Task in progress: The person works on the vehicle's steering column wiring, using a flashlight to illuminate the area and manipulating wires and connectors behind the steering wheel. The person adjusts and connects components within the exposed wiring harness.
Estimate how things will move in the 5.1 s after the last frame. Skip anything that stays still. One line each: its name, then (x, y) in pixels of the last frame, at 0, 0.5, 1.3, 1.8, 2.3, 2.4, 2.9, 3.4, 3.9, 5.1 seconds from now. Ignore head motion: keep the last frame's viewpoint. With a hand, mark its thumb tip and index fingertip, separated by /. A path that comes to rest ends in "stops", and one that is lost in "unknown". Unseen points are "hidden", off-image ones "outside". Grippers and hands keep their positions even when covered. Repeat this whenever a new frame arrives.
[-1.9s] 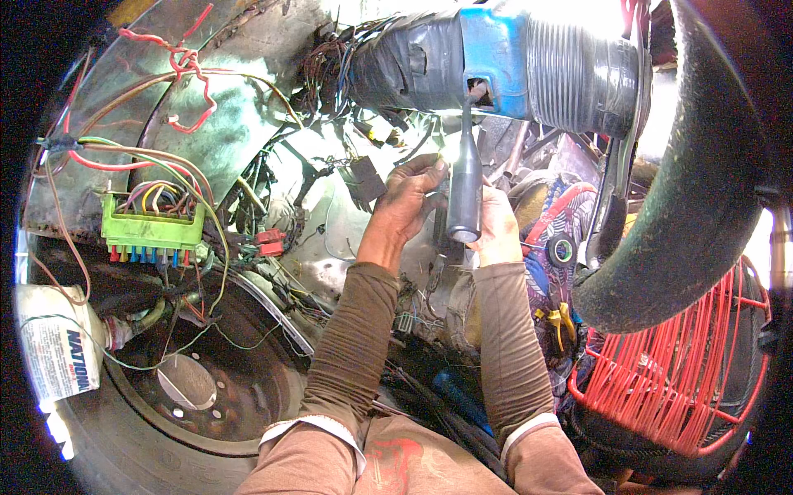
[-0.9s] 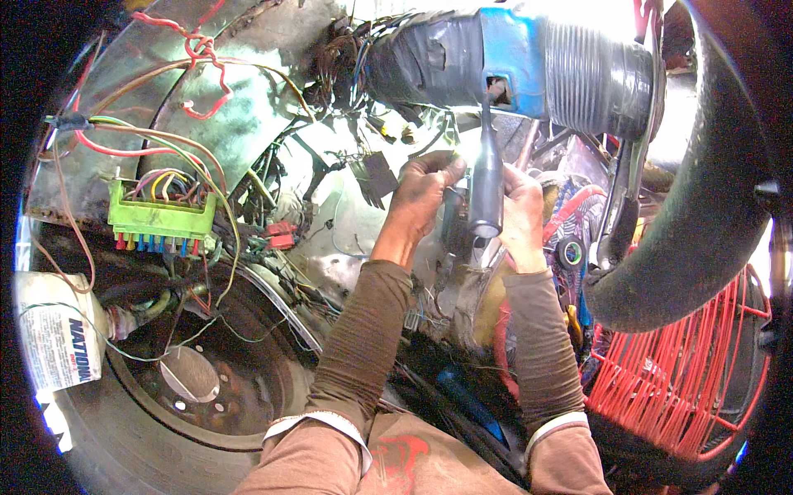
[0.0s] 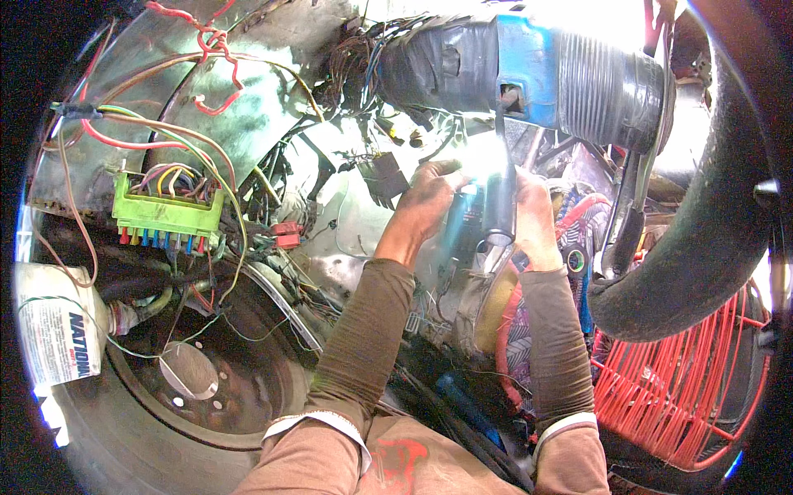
blue-handled screwdriver: hidden hidden hidden hidden hidden hidden hidden hidden (586, 287) (514, 269)
small black electronic module: (467, 220) (465, 219) (469, 216) (470, 215) (464, 214) (464, 213) (465, 216) (483, 213) hidden hidden
left hand: (472, 169)/(473, 171) (473, 166)/(477, 164) (474, 168)/(477, 169) (475, 170)/(477, 169) (476, 168)/(469, 152) (476, 167)/(470, 154) (470, 165)/(477, 163) (450, 169)/(462, 165) (424, 164)/(428, 166) (426, 157)/(443, 150)
right hand: (487, 181)/(485, 176) (487, 184)/(484, 174) (487, 183)/(482, 175) (487, 179)/(480, 176) (490, 181)/(486, 174) (488, 181)/(483, 176) (473, 189)/(470, 174) (516, 207)/(513, 201) (581, 299)/(596, 288) (503, 260)/(512, 252)

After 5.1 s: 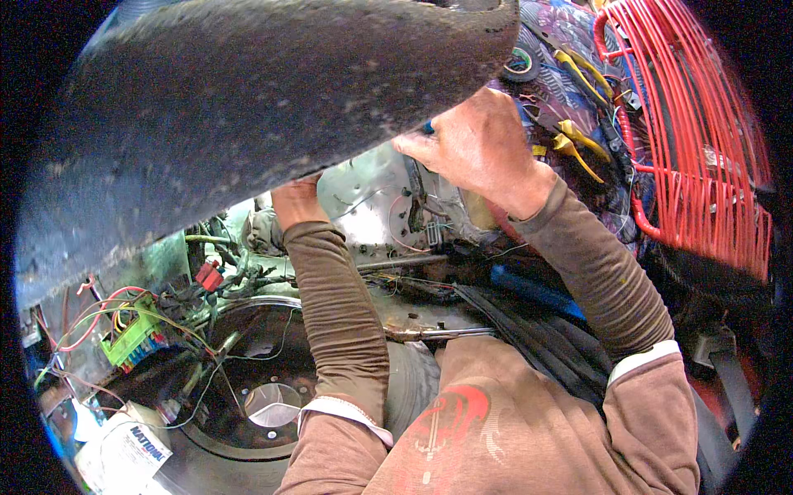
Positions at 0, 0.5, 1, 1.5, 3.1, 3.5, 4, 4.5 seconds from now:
left hand: (283, 107)/(290, 87) (317, 123)/(307, 95) (320, 109)/(300, 84) (319, 114)/(307, 90) (319, 127)/(305, 98) (320, 121)/(298, 101) (321, 124)/(297, 101) (308, 110)/(294, 98)
right hand: (401, 130)/(412, 113) (399, 128)/(408, 109) (399, 107)/(406, 87) (406, 126)/(424, 116) (430, 124)/(433, 118) (428, 108)/(428, 88) (419, 129)/(435, 116) (424, 133)/(440, 117)

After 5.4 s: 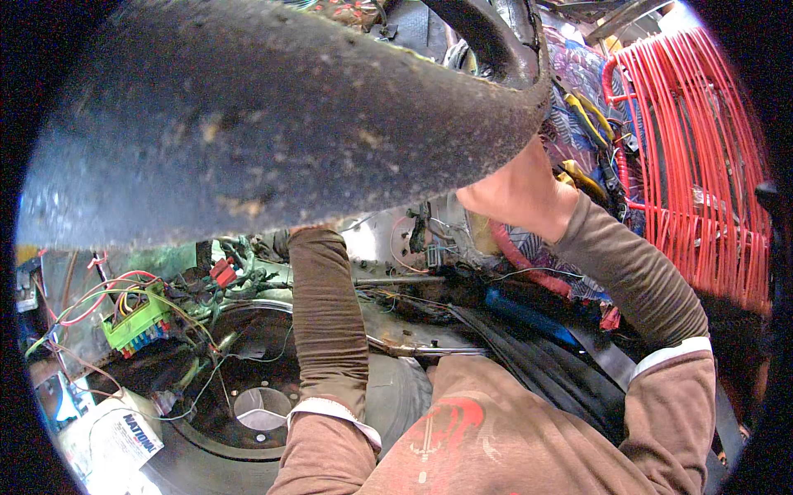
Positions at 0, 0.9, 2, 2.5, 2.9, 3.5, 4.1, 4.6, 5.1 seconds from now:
left hand: (324, 115)/(326, 112) (327, 107)/(330, 107) (331, 101)/(333, 105) (328, 107)/(330, 109) (323, 103)/(326, 105) (321, 101)/(324, 103) (321, 106)/(324, 107) (320, 105)/(324, 106) (317, 95)/(321, 96)
right hand: (449, 150)/(459, 146) (467, 159)/(460, 166) (452, 144)/(451, 139) (455, 156)/(448, 134) (453, 117)/(451, 135) (461, 154)/(449, 137) (458, 145)/(451, 129) (462, 145)/(460, 135) (451, 141)/(445, 126)

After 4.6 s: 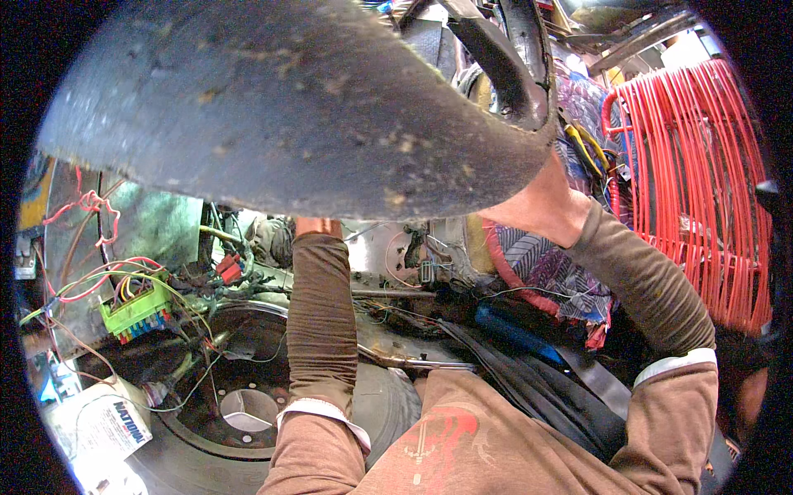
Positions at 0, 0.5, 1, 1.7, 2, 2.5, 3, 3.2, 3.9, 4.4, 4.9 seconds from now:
left hand: (333, 116)/(335, 117) (331, 106)/(334, 107) (328, 125)/(331, 126) (319, 134)/(322, 133) (321, 141)/(324, 140) (318, 140)/(321, 139) (317, 137)/(322, 136) (317, 133)/(321, 132) (326, 126)/(332, 125) (331, 119)/(337, 119) (339, 132)/(346, 130)
right hand: (469, 168)/(467, 158) (460, 164)/(455, 150) (463, 157)/(456, 162) (467, 176)/(459, 176) (463, 181)/(462, 160) (473, 171)/(456, 172) (465, 173)/(467, 169) (478, 152)/(457, 171) (501, 157)/(498, 144) (502, 159)/(492, 161) (507, 150)/(494, 131)

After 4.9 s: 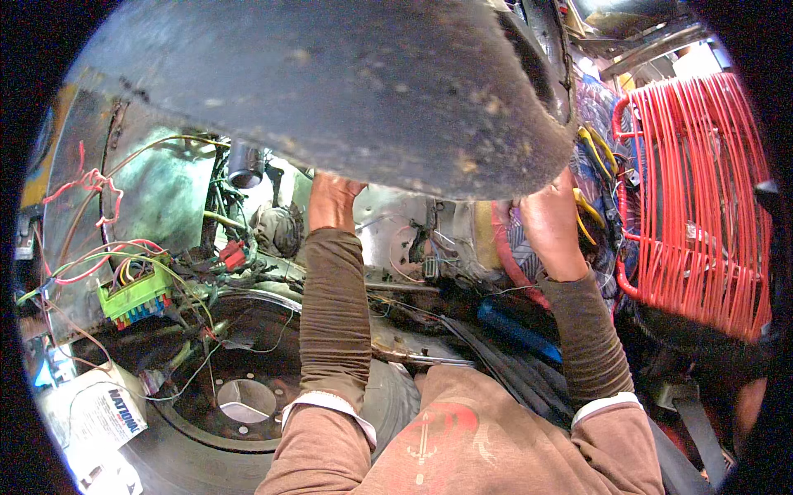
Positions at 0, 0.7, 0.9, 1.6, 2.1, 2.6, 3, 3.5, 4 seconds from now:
blue-handled screwdriver: hidden hidden hidden (465, 139) (454, 130) (459, 141) (448, 145) (451, 156) (450, 145)
small black electronic module: hidden hidden hidden (404, 153) (390, 143) (387, 144) (363, 150) stops
left hand: (349, 122)/(356, 121) (352, 116)/(359, 112) (356, 117)/(361, 114) (373, 109)/(380, 103) (366, 107)/(374, 103) (374, 142)/(362, 125) (364, 145)/(355, 122) stops
right hand: (521, 147)/(508, 128) (517, 168)/(510, 142) (516, 162)/(502, 137) (519, 129)/(501, 123) (512, 133)/(498, 125) (494, 157)/(493, 133) (475, 163)/(480, 148) (474, 181)/(480, 157) (475, 178)/(481, 145)

